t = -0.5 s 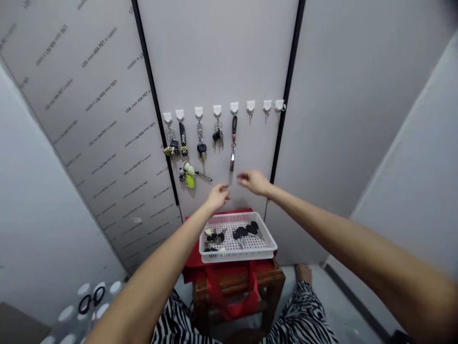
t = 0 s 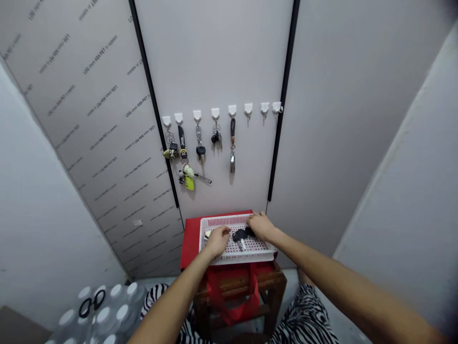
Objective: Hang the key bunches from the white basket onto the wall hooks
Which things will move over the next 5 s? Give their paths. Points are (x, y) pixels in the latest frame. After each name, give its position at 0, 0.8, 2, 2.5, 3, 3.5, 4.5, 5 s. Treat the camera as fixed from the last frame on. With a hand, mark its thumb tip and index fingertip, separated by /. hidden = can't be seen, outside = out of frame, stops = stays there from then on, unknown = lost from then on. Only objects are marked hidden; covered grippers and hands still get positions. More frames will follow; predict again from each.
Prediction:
key bunch with rounded black key heads: (250, 230) (239, 204) (248, 134) stops
fanned bunch of black and silver keys: (216, 240) (216, 240) (216, 240) (218, 239) (220, 238) (223, 230) (264, 128) (261, 126)
left hand: (227, 235)/(232, 231) (239, 199)/(243, 197) (247, 148)/(240, 139) (230, 234)/(234, 229) (212, 240)/(213, 240) (218, 215)/(221, 218) (256, 139)/(256, 128) (258, 133)/(259, 123)
right hand: (252, 225)/(249, 227) (238, 191)/(239, 194) (253, 125)/(252, 126) (240, 237)/(236, 234) (237, 236)/(233, 230) (224, 224)/(223, 227) (268, 119)/(271, 120) (266, 116)/(267, 117)

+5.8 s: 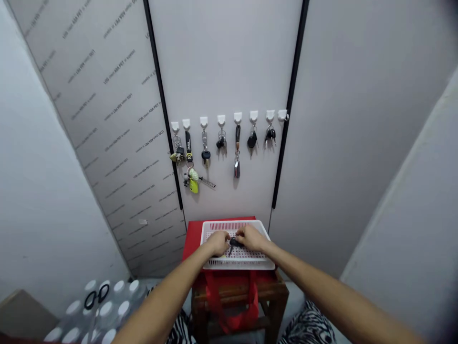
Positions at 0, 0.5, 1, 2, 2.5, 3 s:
key bunch with large black keys: (234, 242) (236, 244) (234, 237) (291, 122) (285, 135) (282, 133)
left hand: (228, 245)/(231, 240) (230, 247)/(235, 241) (235, 237)/(241, 228) (297, 138)/(294, 126) (285, 151)/(283, 142) unknown
right hand: (238, 238)/(236, 238) (241, 243)/(238, 244) (235, 232)/(231, 234) (293, 111)/(294, 115) (289, 126)/(288, 131) (252, 194)/(245, 184)

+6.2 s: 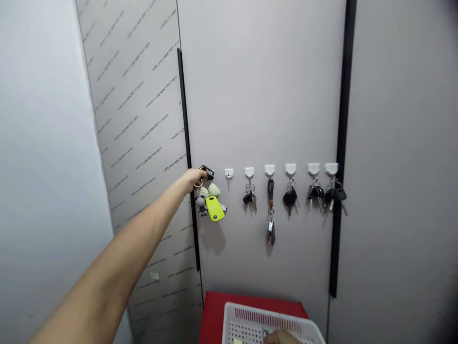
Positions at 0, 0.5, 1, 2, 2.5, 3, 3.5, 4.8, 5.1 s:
key bunch with neon green tag and black strap: (211, 198) (201, 203) (191, 225) (271, 342) stops
small bunch of black-headed keys: (249, 198) (249, 198) (249, 198) (247, 198) (245, 177) (246, 176) (259, 262) hidden hidden
key bunch with braided leather strap: (270, 212) (270, 212) (270, 212) (277, 221) (289, 327) hidden hidden hidden hidden
key bunch with rounded black key heads: (290, 197) (290, 197) (290, 197) (290, 197) (290, 197) (299, 181) (272, 287) hidden hidden
fanned bunch of black and silver keys: (315, 194) (315, 194) (315, 194) (315, 194) (315, 194) (315, 194) (315, 194) (320, 187) (314, 173)
key bunch with large black keys: (335, 195) (335, 195) (335, 195) (335, 195) (335, 195) (335, 195) (335, 195) (351, 181) (329, 180)
left hand: (209, 180)/(204, 178) (207, 174)/(201, 181) (192, 193)/(191, 200) (251, 208)/(242, 199) (246, 172)/(248, 172) (253, 169)/(255, 168) (262, 248)/(270, 252) (321, 192)/(319, 199) (319, 165)/(309, 170)

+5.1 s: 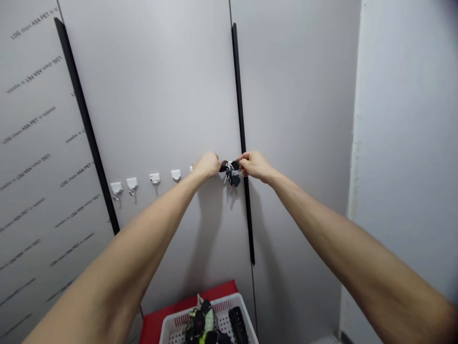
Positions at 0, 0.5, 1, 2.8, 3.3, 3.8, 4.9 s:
fanned bunch of black and silver keys: (225, 170) (231, 175) (230, 150) hidden hidden hidden hidden
key bunch with large black keys: (235, 174) (244, 189) (229, 202) hidden hidden hidden hidden
left hand: (225, 163)/(220, 168) (227, 165)/(224, 169) (221, 142)/(223, 150) unknown
right hand: (242, 164)/(234, 164) (250, 173)/(241, 170) (238, 186)/(230, 172) (201, 301)/(203, 313) (199, 304)/(206, 317) (208, 258)/(214, 289) (184, 242)/(187, 274)

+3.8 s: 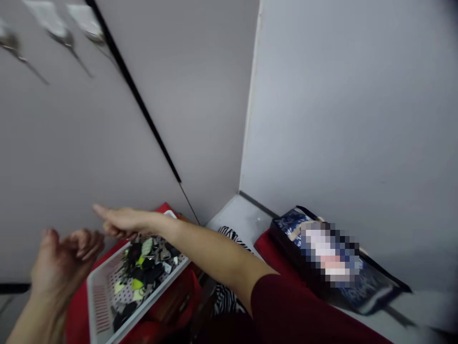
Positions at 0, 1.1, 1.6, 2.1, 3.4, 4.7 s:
key bunch with neon green tag and black strap: (144, 255) (144, 255) (144, 255) hidden (124, 266) (79, 280)
left hand: (64, 223)/(83, 253) outside outside (127, 273)/(119, 257) unknown
right hand: (93, 208)/(118, 232) outside/(31, 254) outside/(24, 233) (132, 262)/(132, 256) (107, 266)/(112, 255) (113, 264)/(123, 267)

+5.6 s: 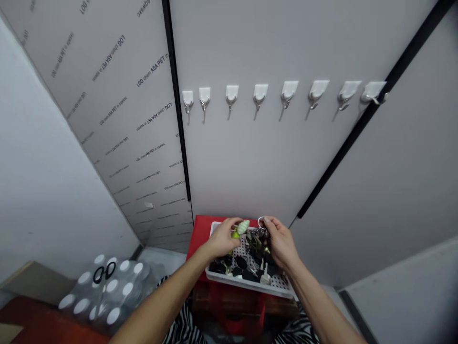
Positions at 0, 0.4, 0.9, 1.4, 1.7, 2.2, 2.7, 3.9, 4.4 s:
key bunch with olive charm and black fob: (262, 239) (261, 234) (264, 226) (260, 246) hidden hidden hidden hidden hidden
key bunch with neon green tag and black strap: (239, 231) (233, 238) (238, 261) (232, 213) (236, 206) (240, 229) (233, 217) (186, 193) (176, 157)
left hand: (239, 241)/(245, 223) (231, 221)/(232, 217) (249, 259)/(251, 240) (231, 204)/(227, 202) (228, 193)/(226, 194) (230, 225)/(230, 205) (228, 215)/(225, 203) (191, 140)/(195, 131) (174, 102)/(178, 99)
right hand: (264, 217)/(261, 222) (262, 220)/(260, 225) (269, 207)/(269, 213) (256, 236)/(256, 237) (231, 233)/(227, 229) (243, 213)/(239, 220) (238, 208)/(234, 210) (193, 152)/(196, 153) (183, 112)/(185, 119)

